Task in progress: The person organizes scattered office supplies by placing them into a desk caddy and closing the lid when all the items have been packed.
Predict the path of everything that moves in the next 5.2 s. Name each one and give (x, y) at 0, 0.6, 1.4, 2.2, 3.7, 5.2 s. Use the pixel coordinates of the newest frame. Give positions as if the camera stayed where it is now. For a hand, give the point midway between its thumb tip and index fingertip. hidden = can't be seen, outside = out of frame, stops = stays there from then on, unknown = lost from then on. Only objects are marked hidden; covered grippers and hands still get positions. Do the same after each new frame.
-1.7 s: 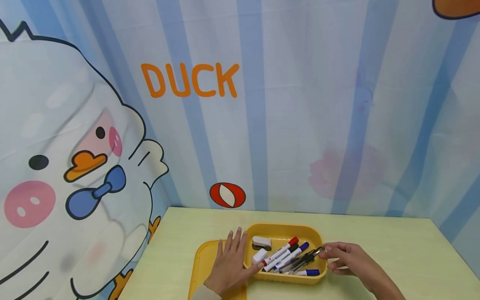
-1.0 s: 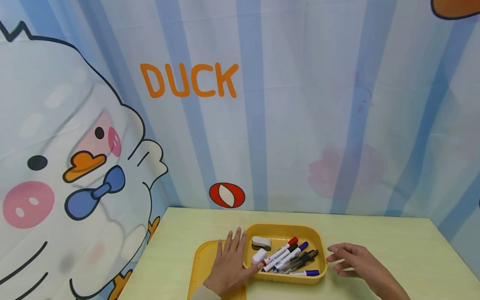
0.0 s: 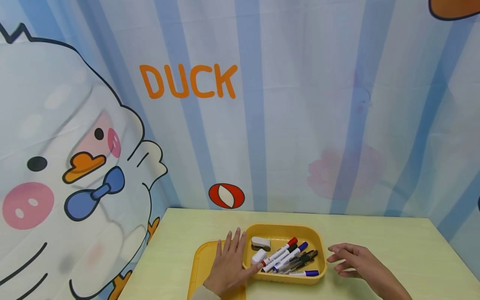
right hand: (323, 241) (323, 242) (326, 258) (304, 271) unknown

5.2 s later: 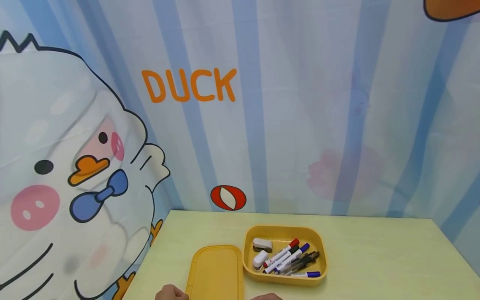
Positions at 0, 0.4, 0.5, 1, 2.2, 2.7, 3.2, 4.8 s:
yellow plastic lid: hidden hidden hidden (225, 269) (293, 250) (297, 251) (298, 251) (294, 239)

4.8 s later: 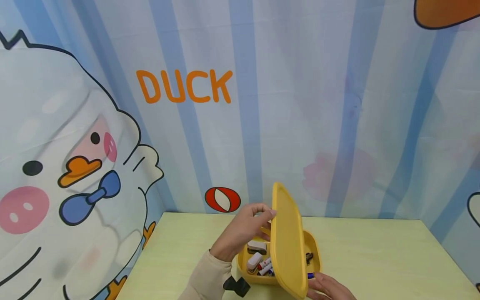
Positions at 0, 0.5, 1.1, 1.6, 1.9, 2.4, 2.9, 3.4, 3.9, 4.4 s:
yellow plastic lid: (289, 241) (292, 239) (299, 235) (300, 259) (299, 261) (289, 256) (287, 256) (282, 255) (280, 255) (278, 253)
left hand: (273, 212) (273, 211) (260, 204) (247, 205) (247, 214) (242, 225) (236, 228) (235, 227) (240, 231) (249, 242)

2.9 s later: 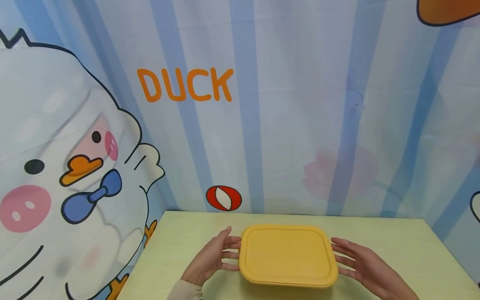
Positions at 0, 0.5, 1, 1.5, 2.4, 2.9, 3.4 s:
left hand: (237, 227) (236, 226) (241, 229) (250, 240) (267, 239) (272, 236) unknown
right hand: (328, 233) (320, 231) (309, 237) (304, 244) (284, 239) (280, 236) (280, 236)

